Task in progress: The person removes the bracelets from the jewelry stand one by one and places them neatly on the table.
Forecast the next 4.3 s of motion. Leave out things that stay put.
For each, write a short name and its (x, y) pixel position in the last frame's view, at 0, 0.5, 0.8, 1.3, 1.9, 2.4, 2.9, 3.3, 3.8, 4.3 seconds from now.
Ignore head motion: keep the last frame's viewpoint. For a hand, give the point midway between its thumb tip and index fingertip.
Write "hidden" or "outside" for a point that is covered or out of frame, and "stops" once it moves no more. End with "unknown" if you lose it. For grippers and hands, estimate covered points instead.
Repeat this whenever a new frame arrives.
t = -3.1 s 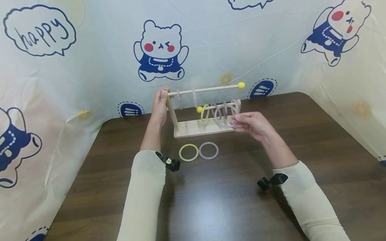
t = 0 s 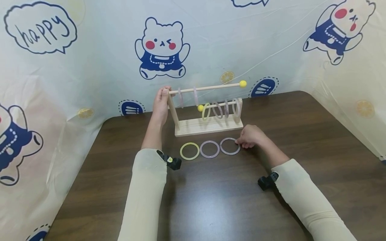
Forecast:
right hand: (234, 143) (230, 134) (226, 128) (221, 119) (214, 111) (208, 105) (196, 100) (189, 99) stops

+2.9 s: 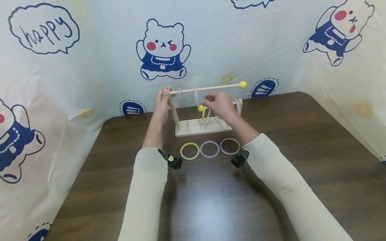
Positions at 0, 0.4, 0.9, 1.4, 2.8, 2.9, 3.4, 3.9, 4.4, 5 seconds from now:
pale lavender bracelet: (196, 97) (196, 97) (197, 96) (199, 94) (209, 93) (210, 93) (216, 92) (221, 91) (225, 90) (232, 89)
right hand: (197, 100) (190, 99) (191, 101) (192, 98) (202, 96) (203, 97) (209, 96) (215, 95) (222, 93) (229, 92)

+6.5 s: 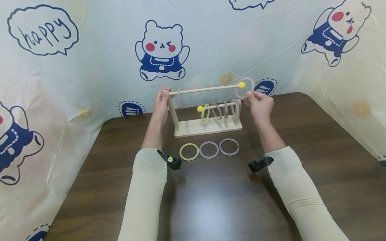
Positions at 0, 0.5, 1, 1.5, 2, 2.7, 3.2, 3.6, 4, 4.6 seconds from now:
pale lavender bracelet: (245, 88) (247, 90) (251, 92) (251, 94) (249, 99) (247, 113) (247, 120) (247, 124) (247, 131) (250, 139)
right hand: (243, 91) (246, 93) (251, 95) (253, 95) (253, 98) (250, 111) (249, 117) (249, 122) (248, 127) (250, 135)

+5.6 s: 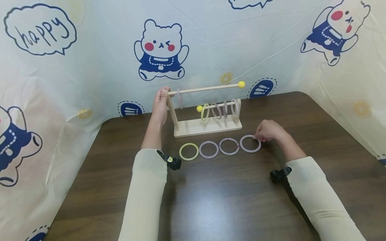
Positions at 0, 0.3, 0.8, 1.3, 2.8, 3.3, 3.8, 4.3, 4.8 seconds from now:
translucent pink bracelet: (179, 98) (179, 98) (179, 98) (179, 98) (179, 99) (179, 98) (181, 98) (184, 97) (188, 96)
right hand: (251, 139) (252, 139) (246, 134) (222, 105) (173, 103) (174, 103) (175, 102) (178, 102) (182, 101)

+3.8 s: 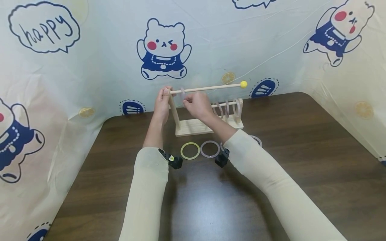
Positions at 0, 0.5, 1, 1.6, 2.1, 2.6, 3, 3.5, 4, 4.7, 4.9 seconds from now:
translucent pink bracelet: (183, 97) (186, 96) (190, 95) (195, 95) (199, 94) (204, 93) (208, 92) (213, 92) (221, 91) (228, 90) (229, 90)
right hand: (177, 101) (180, 102) (184, 100) (189, 101) (194, 99) (197, 99) (201, 96) (206, 97) (213, 97) (219, 93) (221, 93)

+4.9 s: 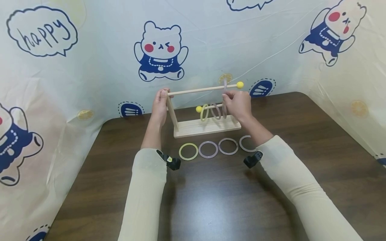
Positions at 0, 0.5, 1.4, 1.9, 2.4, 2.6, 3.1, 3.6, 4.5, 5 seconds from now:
translucent pink bracelet: (226, 91) (230, 90) (238, 89) (242, 88) (245, 91) (246, 93) (249, 98) (256, 104) (260, 122) (262, 129)
right hand: (217, 93) (221, 93) (229, 92) (234, 91) (238, 92) (241, 94) (248, 99) (256, 106) (262, 123) (265, 129)

